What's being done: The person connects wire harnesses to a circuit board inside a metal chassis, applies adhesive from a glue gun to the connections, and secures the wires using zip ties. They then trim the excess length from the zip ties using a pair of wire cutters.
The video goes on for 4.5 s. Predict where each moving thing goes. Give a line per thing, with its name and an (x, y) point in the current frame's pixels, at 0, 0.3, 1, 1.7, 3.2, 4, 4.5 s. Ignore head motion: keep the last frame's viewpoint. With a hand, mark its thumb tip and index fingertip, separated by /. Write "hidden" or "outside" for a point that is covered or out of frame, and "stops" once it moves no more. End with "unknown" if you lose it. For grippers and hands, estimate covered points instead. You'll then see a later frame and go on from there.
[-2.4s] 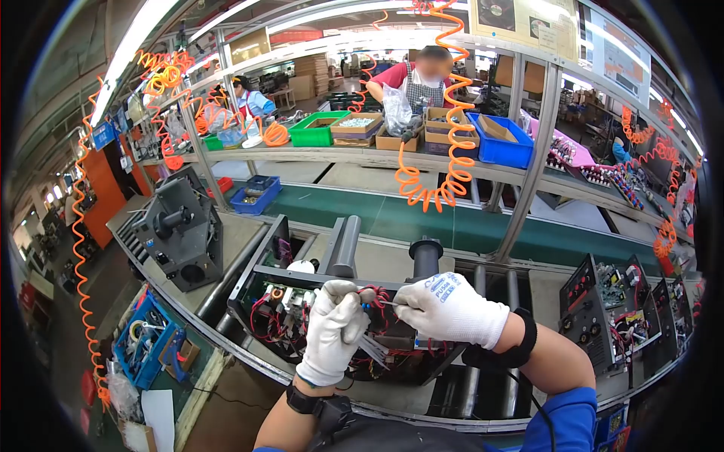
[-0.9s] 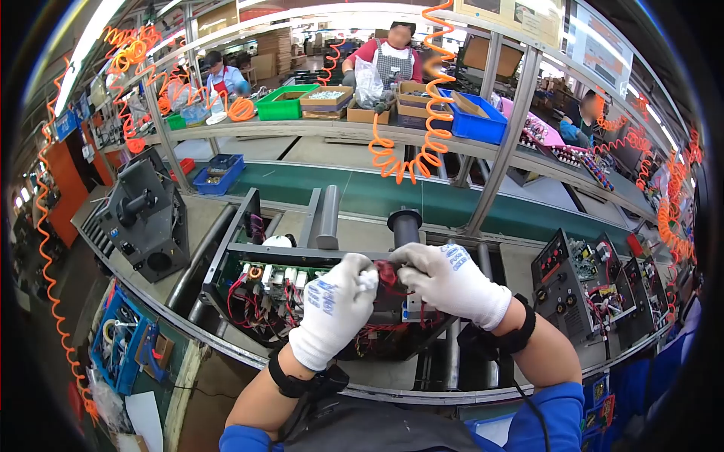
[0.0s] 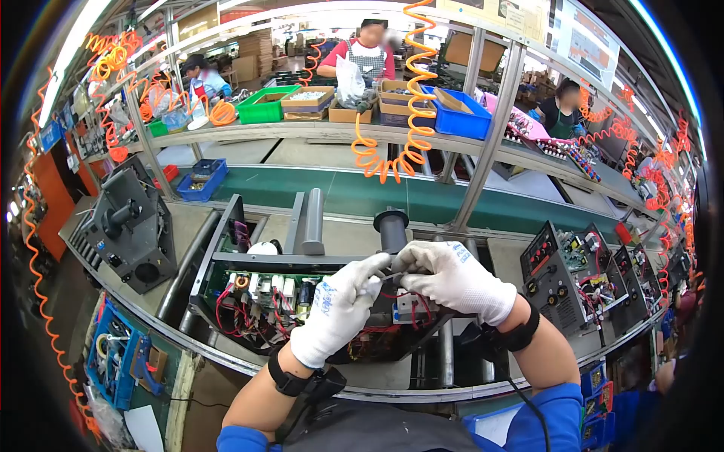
white zip tie: (388, 277) (390, 279) (386, 286) (371, 291) (377, 301) stops
white zip tie: hidden hidden hidden hidden hidden (344, 372) (319, 398)
left hand: (375, 282)/(382, 258) (378, 288)/(375, 247) (379, 299)/(380, 258) (364, 283)/(352, 278) (338, 390)/(356, 374) (300, 371)/(309, 367) (310, 406)/(314, 403)
right hand: (404, 281)/(400, 273) (402, 282)/(397, 274) (396, 299)/(393, 290) (379, 314)/(371, 308) (333, 401)/(325, 384) (385, 383)/(379, 374) (329, 397)/(321, 390)

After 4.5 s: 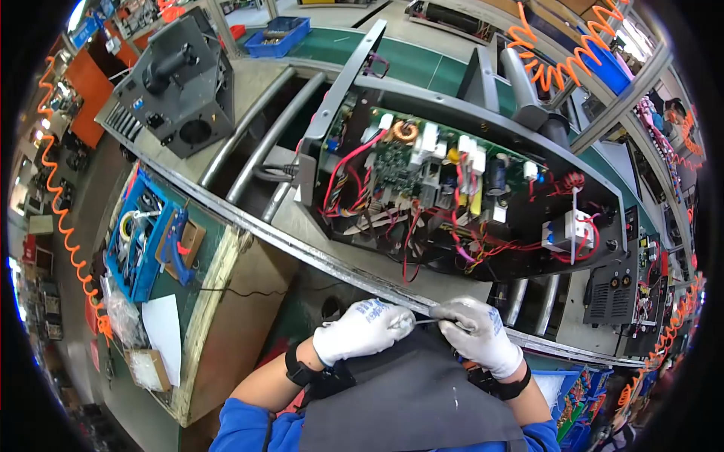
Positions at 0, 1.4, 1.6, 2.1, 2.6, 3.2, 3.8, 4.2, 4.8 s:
white zip tie: (425, 321) (441, 311) (451, 288) (483, 194) (505, 174) (508, 199) (508, 204) (535, 208) (525, 205)
left hand: (406, 328)/(407, 322) (425, 312)/(425, 301) (421, 237)/(431, 212) (484, 226)/(484, 225) (502, 205)/(504, 204) (501, 228)/(503, 216) (499, 223)/(499, 223) (540, 237)/(546, 224) (527, 222)/(519, 234)
right hand: (447, 325)/(439, 313) (469, 323)/(468, 308) (493, 273)/(513, 228) (483, 243)/(495, 215) (523, 227)/(538, 197) (534, 209)/(525, 200) (539, 210)/(532, 188) (543, 207)/(536, 185) (530, 211)/(525, 186)

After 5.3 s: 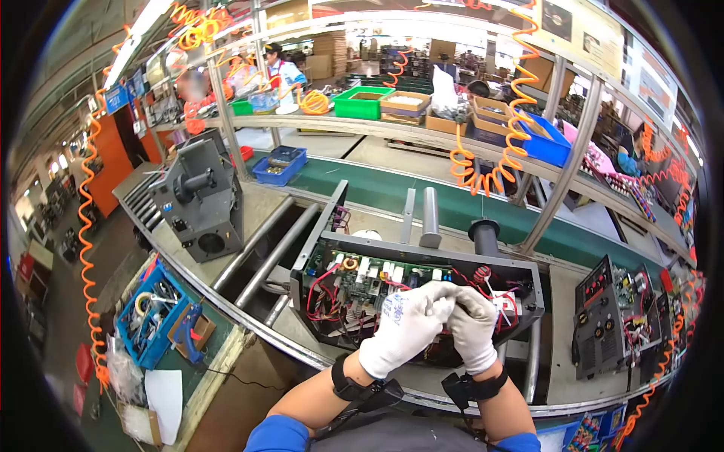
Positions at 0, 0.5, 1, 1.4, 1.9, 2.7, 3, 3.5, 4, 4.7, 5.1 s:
white zip tie: (447, 298) (451, 300) (451, 302) (447, 330) stops
white zip tie: hidden hidden hidden hidden (323, 370) (308, 302) (307, 309) (306, 319) (311, 317) (325, 315) (331, 311)
left hand: (451, 304)/(452, 292) (454, 341)/(475, 326) (453, 344)/(472, 320) (362, 378)/(375, 369) (329, 384)/(343, 383) (303, 317)/(300, 301) (327, 310)/(322, 292) (299, 330)/(300, 318) (306, 330)/(307, 317) (317, 313)/(320, 301) (324, 312)/(326, 300)
right hand: (445, 302)/(446, 291) (437, 305)/(443, 292) (432, 304)/(443, 281) (366, 387)/(365, 370) (325, 372)/(326, 366) (315, 308)/(320, 299) (320, 299)/(323, 294) (351, 320)/(349, 309) (318, 314)/(322, 309) (337, 309)/(333, 300) (340, 307)/(339, 300)

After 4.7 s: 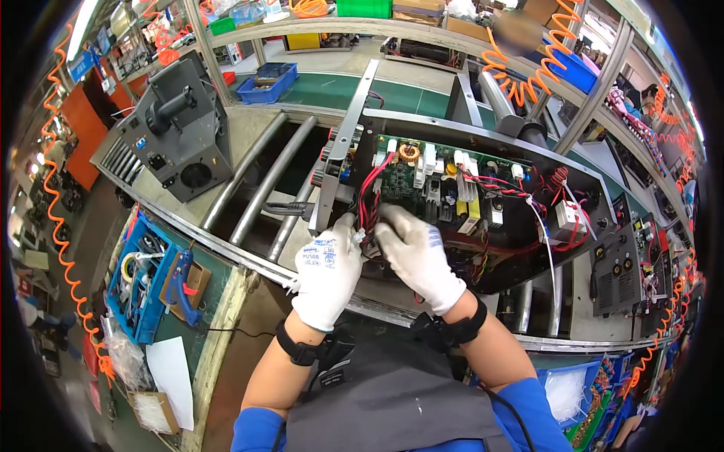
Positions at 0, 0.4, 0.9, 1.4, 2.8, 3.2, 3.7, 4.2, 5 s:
white zip tie: (359, 236) (369, 228) (384, 216) (387, 221) (370, 243) (376, 253) stops
white zip tie: hidden hidden hidden hidden hidden hidden hidden (359, 301) (340, 266)
left hand: (349, 235)/(351, 218) (357, 233)/(359, 216) (373, 243)/(375, 222) (371, 235)/(367, 228) (360, 239)/(359, 221) (378, 330)/(390, 322) (370, 331)/(373, 330) (353, 316)/(356, 314) (340, 282)/(343, 271)
right hand: (380, 226)/(372, 214) (381, 223)/(376, 214) (396, 229)/(391, 217) (403, 223)/(392, 213) (397, 266)/(387, 259) (374, 325)/(371, 315) (406, 319)/(403, 312) (376, 289)/(380, 285) (364, 265)/(360, 256)

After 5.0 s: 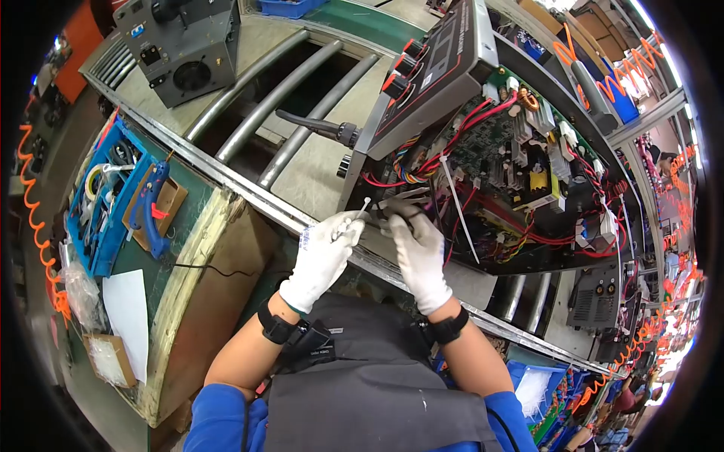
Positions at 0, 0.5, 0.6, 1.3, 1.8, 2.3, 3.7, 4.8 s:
white zip tie: (362, 209) (365, 193) (378, 193) hidden hidden hidden (408, 218) (395, 221)
left hand: (360, 229)/(363, 215) (355, 213)/(357, 191) (365, 209)/(368, 187) (394, 191)/(399, 182) (384, 184)/(385, 183) (388, 194)/(390, 187) (402, 218)/(399, 211) (406, 208)/(400, 188)
right hand: (398, 214)/(393, 203) (402, 203)/(396, 193) (407, 209)/(401, 200) (408, 198)/(410, 179) (396, 195)/(401, 175) (409, 189)/(408, 188) (417, 223)/(416, 210) (403, 254)/(396, 244)

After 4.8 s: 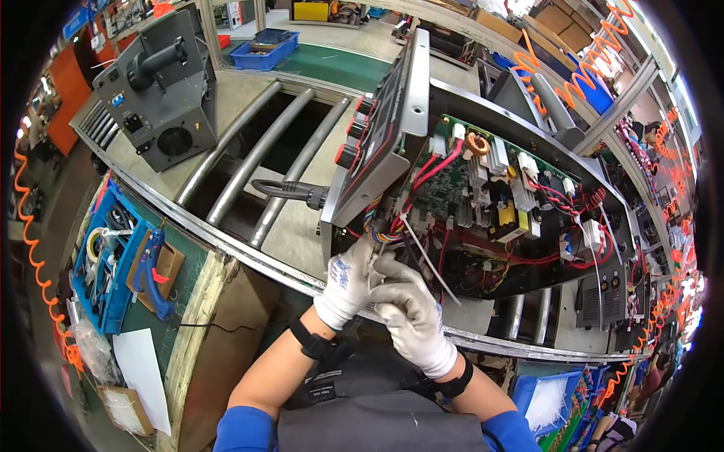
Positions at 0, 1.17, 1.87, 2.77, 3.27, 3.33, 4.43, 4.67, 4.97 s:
bunch of white zip ties: hidden hidden hidden (401, 309) (426, 327) (424, 328) (418, 331) (422, 318) (428, 299)
red and black wire lead: (441, 254) (441, 254) (441, 254) (447, 288) (435, 285) (431, 284) (431, 265) (432, 263) (444, 287)
left hand: (384, 257)/(376, 240) (352, 312)/(355, 304) (417, 360)/(407, 365) (416, 274)/(409, 274) (414, 269)/(419, 267) (413, 270)/(420, 268) (413, 266)/(412, 276) (400, 278)/(402, 280) (421, 302)/(434, 288)
right hand: (380, 306)/(372, 297) (356, 344)/(359, 322) (434, 354)/(430, 345) (455, 300)/(457, 289) (439, 298)/(456, 262) (435, 297)/(454, 259) (440, 283)/(442, 260) (439, 284)/(444, 260) (449, 324)/(462, 296)

